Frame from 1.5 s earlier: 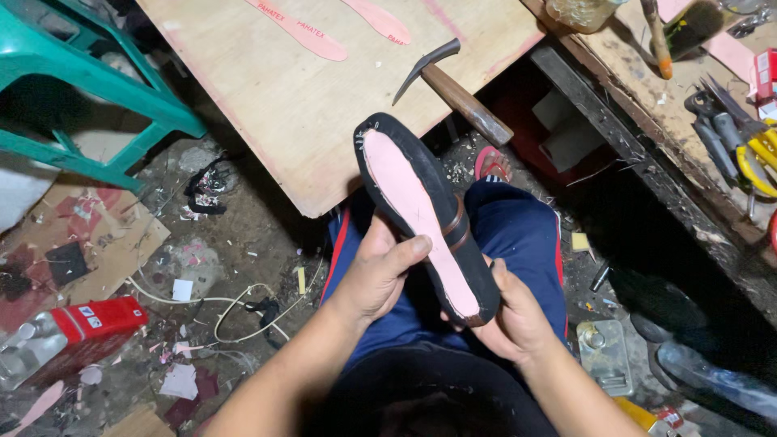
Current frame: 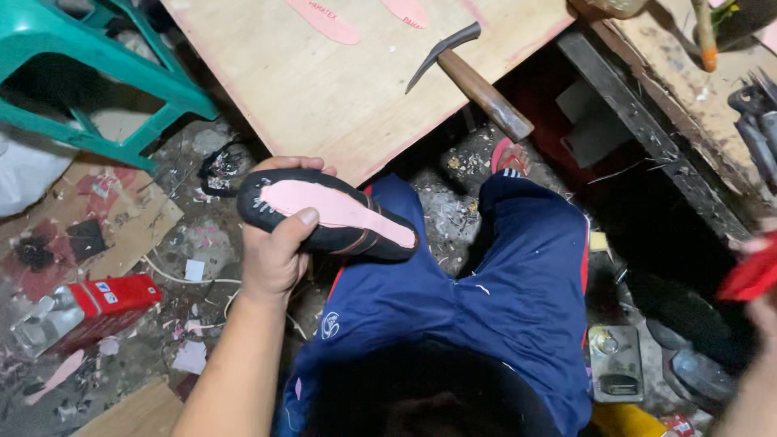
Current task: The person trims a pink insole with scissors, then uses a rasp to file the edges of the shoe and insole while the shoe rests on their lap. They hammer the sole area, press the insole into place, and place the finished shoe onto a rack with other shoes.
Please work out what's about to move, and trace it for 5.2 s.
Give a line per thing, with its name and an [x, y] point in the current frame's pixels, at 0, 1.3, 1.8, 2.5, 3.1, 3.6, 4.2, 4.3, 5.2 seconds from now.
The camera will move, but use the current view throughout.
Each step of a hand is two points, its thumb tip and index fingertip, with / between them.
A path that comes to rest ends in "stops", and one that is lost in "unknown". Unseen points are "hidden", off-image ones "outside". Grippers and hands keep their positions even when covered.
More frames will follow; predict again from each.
black shoe on a last with pink insole: [328, 216] [310, 222] [315, 219] [321, 219] [332, 217] [349, 239] [389, 275] [389, 275] [381, 276]
red-handled utility knife: hidden [390, 244] [394, 247] [426, 265] [432, 232] [471, 237] [437, 295] [435, 295] [431, 307]
left hand: [306, 214]/[296, 160] [278, 217]/[264, 170] [284, 209]/[274, 162] [293, 211]/[287, 160] [321, 212]/[314, 156] [311, 197]/[329, 171] [360, 221]/[379, 215] stops

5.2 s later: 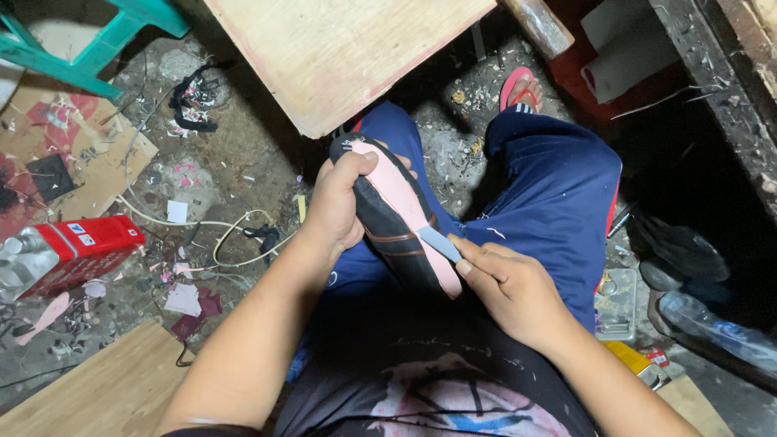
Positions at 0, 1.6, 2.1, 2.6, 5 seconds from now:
black shoe on a last with pink insole: [396, 218] [366, 177] [358, 144] [373, 137] hidden
red-handled utility knife: [450, 251] [611, 257] hidden hidden outside
left hand: [370, 159]/[388, 150] [335, 164]/[339, 121] [368, 151]/[366, 106] [384, 137]/[387, 112] unknown
right hand: [464, 269]/[450, 236] [576, 254]/[607, 237] unknown

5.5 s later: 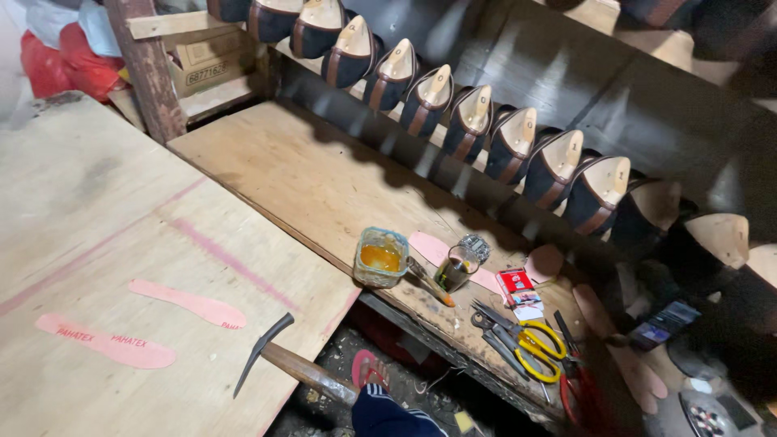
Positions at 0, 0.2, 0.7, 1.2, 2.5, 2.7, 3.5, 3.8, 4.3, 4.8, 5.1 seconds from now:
pink insole marked with an X: [107, 341] [107, 341] [107, 341] [107, 341] [151, 329] [256, 410] outside outside outside outside outside

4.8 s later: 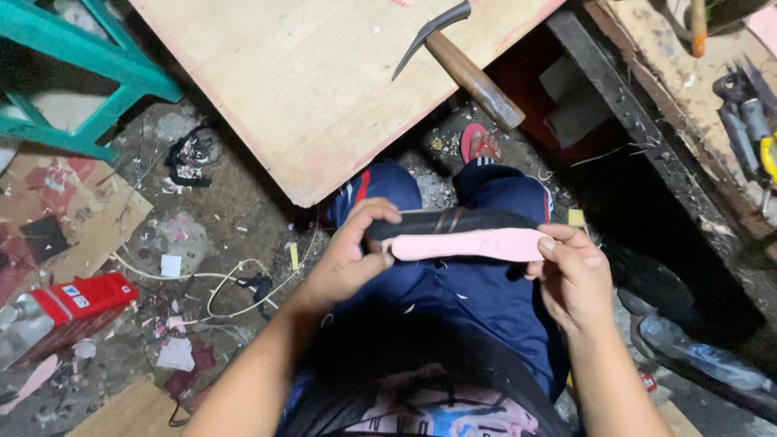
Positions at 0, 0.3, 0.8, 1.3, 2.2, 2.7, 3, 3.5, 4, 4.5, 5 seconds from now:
black shoe on a last with brown strap: [452, 228] [473, 248] [554, 259] stops
pink insole marked with an X: [471, 245] [483, 218] [384, 118] [408, 135] [466, 191] [459, 201] [452, 198] [452, 184] [472, 150] [484, 142] [495, 140]
yellow-handled scissors: [767, 121] [767, 121] outside outside [524, 274] [524, 271] [525, 272] [529, 279] stops
left hand: [387, 262]/[392, 222] [380, 231]/[386, 198] [404, 217]/[403, 198] [437, 210]/[434, 200] [523, 218]/[524, 222] [520, 222]/[519, 222] [519, 221]/[513, 218] [515, 221]/[517, 222] [518, 223]/[497, 174] [510, 225]/[497, 169] [508, 233]/[500, 173]
right hand: [546, 241]/[542, 228] [557, 219]/[553, 205] outside [766, 138]/outside [508, 285]/[498, 243] [511, 288]/[492, 252] [509, 290]/[496, 249] [523, 298]/[497, 265] [516, 294]/[503, 268] [522, 301]/[507, 288] [518, 294]/[504, 281]

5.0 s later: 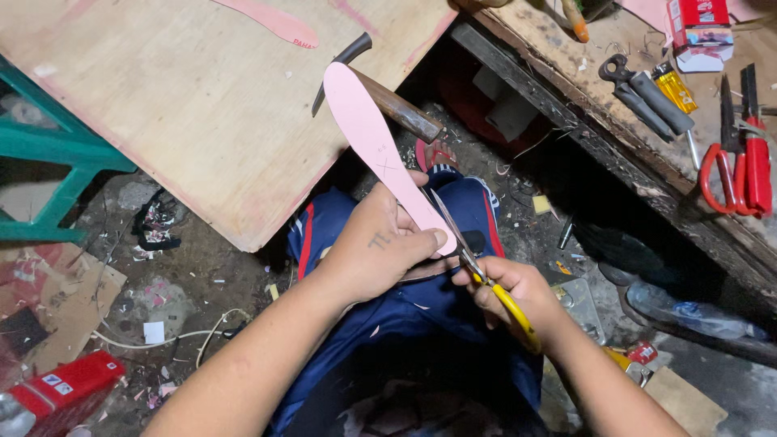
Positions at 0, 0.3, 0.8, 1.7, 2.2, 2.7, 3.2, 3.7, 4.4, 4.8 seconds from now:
pink insole marked with an X: [384, 161] [383, 159] [442, 123] [410, 270] [398, 291] [426, 287] [440, 307] [433, 312] [450, 298] [400, 253]
yellow-handled scissors: [483, 277] [482, 275] [521, 235] [475, 265] [471, 266] [460, 257] [456, 261] [465, 260] [474, 261] [547, 238]
left hand: [436, 241]/[423, 185] [434, 234]/[422, 176] [415, 218]/[413, 199] [436, 219]/[427, 189] [437, 225]/[423, 192] [428, 205]/[412, 173] [424, 201]/[406, 177] [424, 202]/[407, 179] [419, 199]/[401, 172] [359, 197]/[357, 188]
right hand: [472, 294]/[461, 284] [472, 291]/[464, 288] [512, 244]/[493, 228] [464, 287]/[450, 254] [457, 291]/[447, 262] [446, 274]/[440, 260] [433, 277]/[427, 261] [452, 270]/[441, 274] [468, 266]/[448, 272] [502, 272]/[509, 245]

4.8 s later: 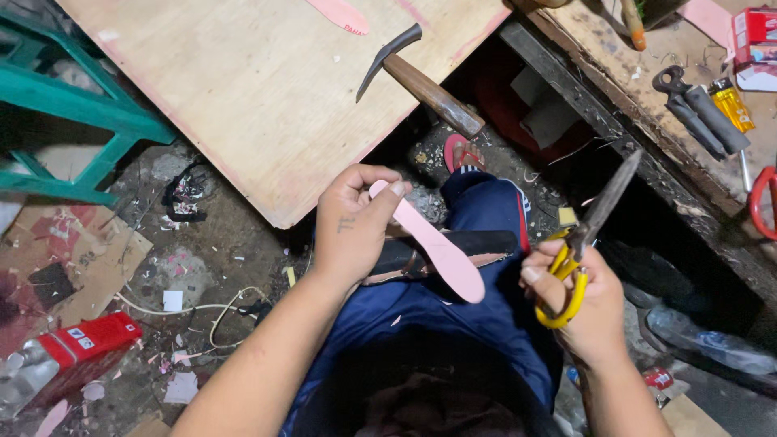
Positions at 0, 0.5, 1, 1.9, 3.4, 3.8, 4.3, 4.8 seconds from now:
black shoe on a last with brown strap: [425, 257] [425, 257] [424, 240] [426, 234] stops
pink insole marked with an X: [431, 244] [487, 202] [457, 239] [448, 232] [439, 231] [435, 231] stops
yellow-handled scissors: [580, 245] [599, 234] [571, 220] [542, 206] [541, 210] [533, 209] [555, 208] [515, 205]
left hand: [396, 185]/[394, 176] [339, 192]/[329, 178] [371, 254]/[368, 213] [368, 248]/[374, 207] [369, 234]/[371, 211] [367, 230]/[370, 208] [366, 232]/[369, 209] [371, 236]/[373, 209]
right hand: [531, 274]/[539, 248] [539, 260]/[552, 248] [534, 252]/[543, 235] [511, 233]/[522, 216] [510, 233]/[527, 219] [503, 235]/[520, 218] [514, 229]/[537, 217] [491, 237]/[526, 206]

